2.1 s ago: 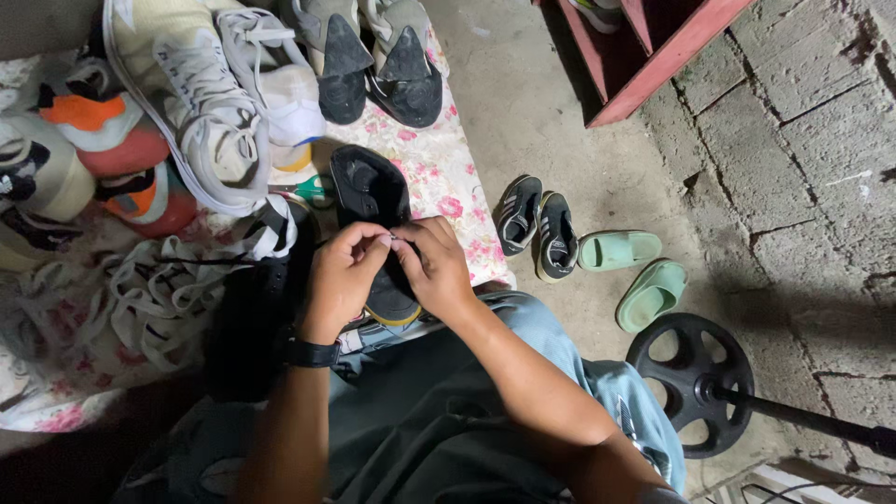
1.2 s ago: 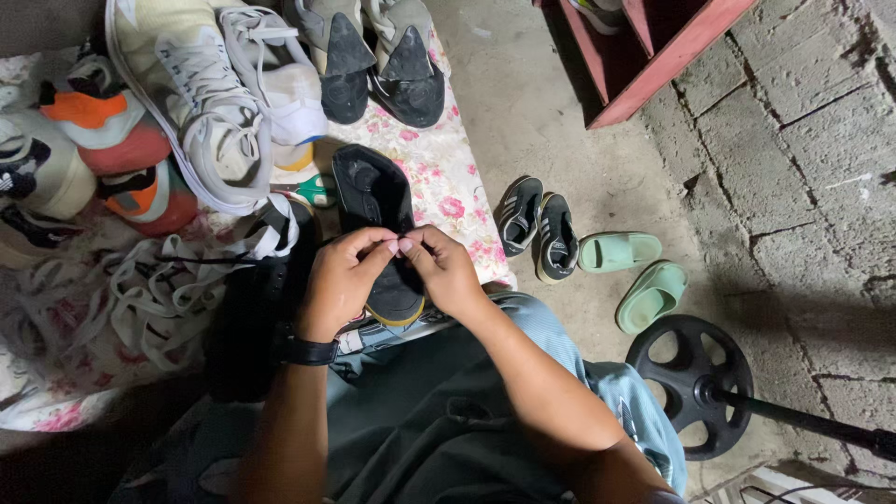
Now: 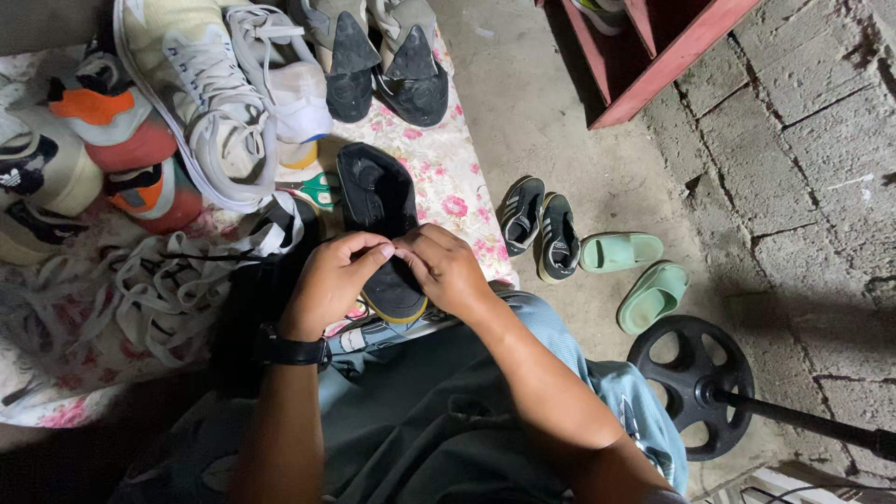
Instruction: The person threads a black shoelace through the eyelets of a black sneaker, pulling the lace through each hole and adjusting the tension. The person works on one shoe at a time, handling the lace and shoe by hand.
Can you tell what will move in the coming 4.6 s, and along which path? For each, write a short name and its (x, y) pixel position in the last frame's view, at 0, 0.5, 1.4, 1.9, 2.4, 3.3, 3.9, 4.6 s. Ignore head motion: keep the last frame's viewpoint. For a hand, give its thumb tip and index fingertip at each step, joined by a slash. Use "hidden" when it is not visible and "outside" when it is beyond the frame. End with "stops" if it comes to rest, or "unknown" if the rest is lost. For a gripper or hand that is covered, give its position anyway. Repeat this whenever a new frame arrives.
black shoelace: (396, 251) (401, 246) (402, 233) stops
left hand: (388, 252)/(390, 250) (390, 246)/(387, 240) (396, 231)/(391, 226) (397, 231)/(397, 224) (394, 231)/(392, 225) (394, 226)/(391, 223) (394, 227)/(393, 218) (395, 236)/(394, 227)
right hand: (401, 254)/(398, 244) (416, 241)/(414, 238) (405, 237)/(419, 230) (406, 240)/(414, 234) (412, 245)/(414, 232) (407, 237)/(411, 230) (407, 238)/(411, 227) (401, 234)/(417, 230)

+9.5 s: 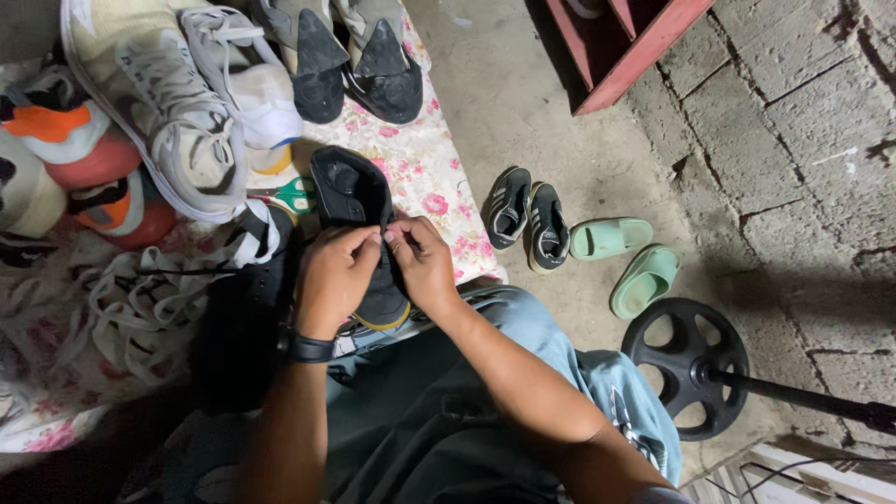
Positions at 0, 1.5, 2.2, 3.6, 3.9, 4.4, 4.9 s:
right hand: (388, 236)/(391, 230) (389, 234)/(397, 231) (391, 235)/(395, 224) (391, 238)/(395, 231) (387, 232)/(397, 230) (397, 225)/(406, 225) (408, 234)/(408, 224)

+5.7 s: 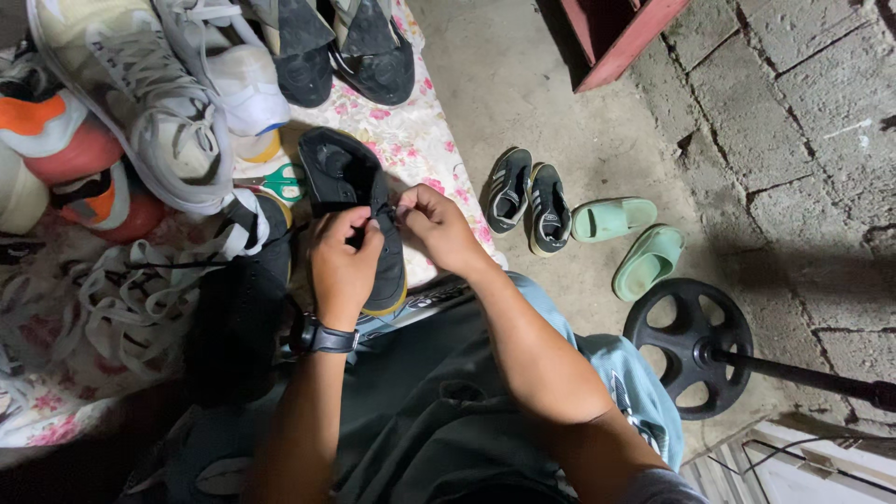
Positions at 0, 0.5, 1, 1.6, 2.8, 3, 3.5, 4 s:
black shoelace: (391, 211) (410, 205) (430, 197) (423, 202) (371, 228) (373, 231) (369, 230) (392, 198)
left hand: (374, 224)/(367, 210) (384, 231)/(371, 210) (328, 239)/(331, 211) (341, 252)/(329, 230) (346, 233)/(346, 222) (340, 212)/(349, 188) (335, 205)/(336, 206) (353, 213)/(366, 185)
right hand: (405, 215)/(404, 212) (421, 199)/(416, 197) (642, 156)/(623, 156) (671, 177)/(654, 164) (385, 211)/(385, 207) (387, 221)/(383, 212) (392, 212)/(386, 199) (413, 189)/(408, 175)

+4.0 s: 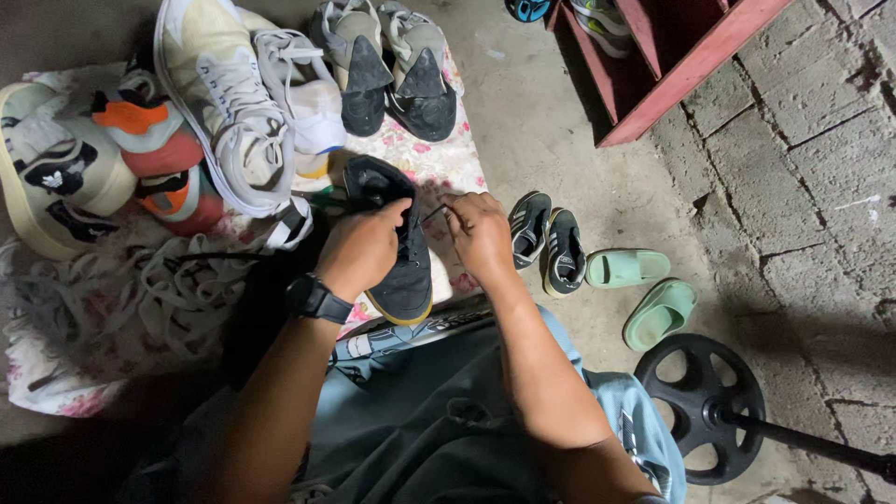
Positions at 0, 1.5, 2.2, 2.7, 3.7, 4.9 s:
black sneaker with gum sole: (392, 239) (402, 242) (402, 237) (409, 244) (403, 239) (411, 243)
black shoelace: (427, 218) (415, 249) (412, 244) (419, 252) (418, 241) (428, 247)
left hand: (391, 229)/(405, 206) (415, 259)/(411, 208) (417, 254)/(409, 235) (421, 214)/(407, 205) (397, 244)/(394, 197) (414, 207)/(406, 203)
right hand: (447, 213)/(444, 200) (428, 217)/(432, 186) (429, 215)/(433, 184) (429, 217)/(433, 199) (436, 219)/(436, 209) (437, 281)/(441, 229)

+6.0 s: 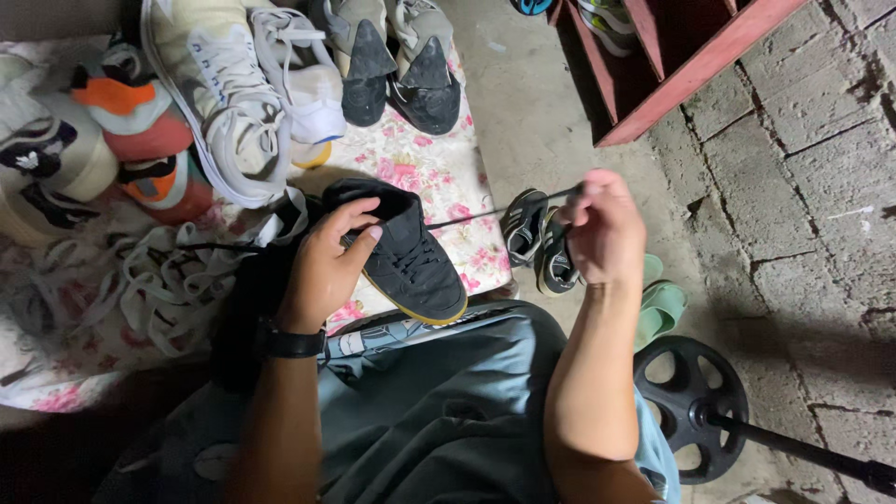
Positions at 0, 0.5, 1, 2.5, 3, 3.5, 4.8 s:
black shoelace: (455, 221) (451, 225) (457, 230) (408, 250) (395, 244) (392, 240) (382, 240)
left hand: (376, 232)/(373, 200) (357, 268)/(349, 247) (375, 279)/(367, 270) (388, 227)/(375, 214) (365, 240)/(362, 217) (385, 242)/(383, 231) (364, 236)/(363, 216)
right hand: (588, 191)/(585, 180) (653, 227)/(679, 195) (757, 206)/(730, 200) (431, 228)/(424, 213) (406, 238)/(396, 223) (400, 247)/(396, 234) (398, 238)/(399, 231)

